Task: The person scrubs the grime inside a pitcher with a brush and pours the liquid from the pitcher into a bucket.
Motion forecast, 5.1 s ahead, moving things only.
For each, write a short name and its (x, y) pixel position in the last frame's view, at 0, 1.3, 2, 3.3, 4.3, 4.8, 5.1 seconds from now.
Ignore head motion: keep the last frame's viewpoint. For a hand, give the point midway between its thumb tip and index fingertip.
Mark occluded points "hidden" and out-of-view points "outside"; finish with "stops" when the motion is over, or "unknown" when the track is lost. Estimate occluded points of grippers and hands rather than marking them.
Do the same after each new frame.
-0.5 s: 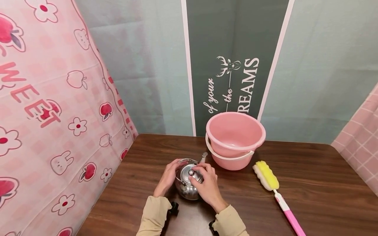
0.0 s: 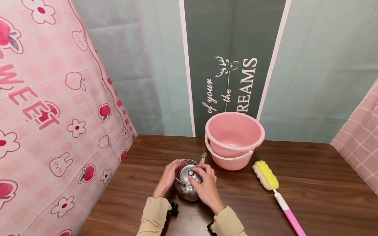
round steel lid with knob: (190, 174) (190, 174) (191, 174) (198, 174) (209, 171) (215, 175) (218, 178)
right hand: (192, 176) (193, 175) (194, 175) (202, 175) (215, 173) (220, 177) (224, 179)

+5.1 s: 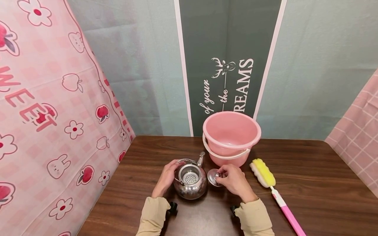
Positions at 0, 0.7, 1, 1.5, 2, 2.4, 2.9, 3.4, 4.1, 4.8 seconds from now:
round steel lid with knob: (216, 178) (221, 183) (220, 185) (220, 187) (221, 188) (220, 188) (220, 188) (225, 187) stops
right hand: (221, 179) (225, 184) (225, 187) (225, 189) (225, 190) (225, 190) (224, 188) (210, 181) (198, 181) (195, 183)

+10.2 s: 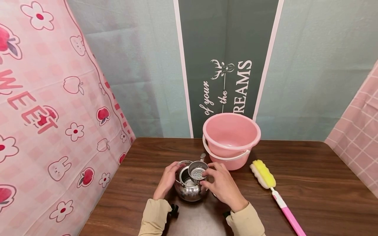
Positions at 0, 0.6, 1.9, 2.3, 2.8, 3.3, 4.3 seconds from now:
perforated steel strainer basket: (198, 171) (201, 171) (219, 174) (228, 174) (241, 175) (245, 180) (243, 189)
right hand: (205, 183) (209, 183) (228, 187) (238, 187) (250, 188) (255, 193) (256, 201)

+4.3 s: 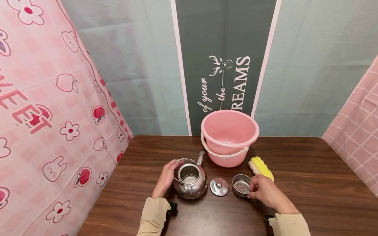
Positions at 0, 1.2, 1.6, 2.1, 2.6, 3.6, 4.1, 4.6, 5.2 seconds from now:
yellow sponge brush with pink handle: (262, 169) (262, 169) (262, 169) (262, 169) (278, 197) (278, 189) (279, 171) (281, 163) (254, 168)
right hand: (255, 198) (255, 196) (263, 189) (286, 198) (287, 207) (286, 199) (283, 181) (285, 172) (263, 177)

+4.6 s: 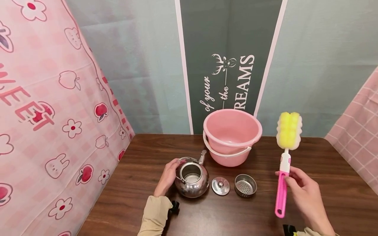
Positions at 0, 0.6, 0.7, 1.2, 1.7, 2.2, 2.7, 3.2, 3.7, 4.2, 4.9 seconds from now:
yellow sponge brush with pink handle: (285, 164) (260, 168) (254, 170) (236, 175) (232, 176) (232, 174) (225, 175) (219, 171) (213, 169) stops
right hand: (288, 172) (266, 178) (261, 181) (244, 187) (235, 178) (235, 175) (227, 176) (220, 172) (214, 170) stops

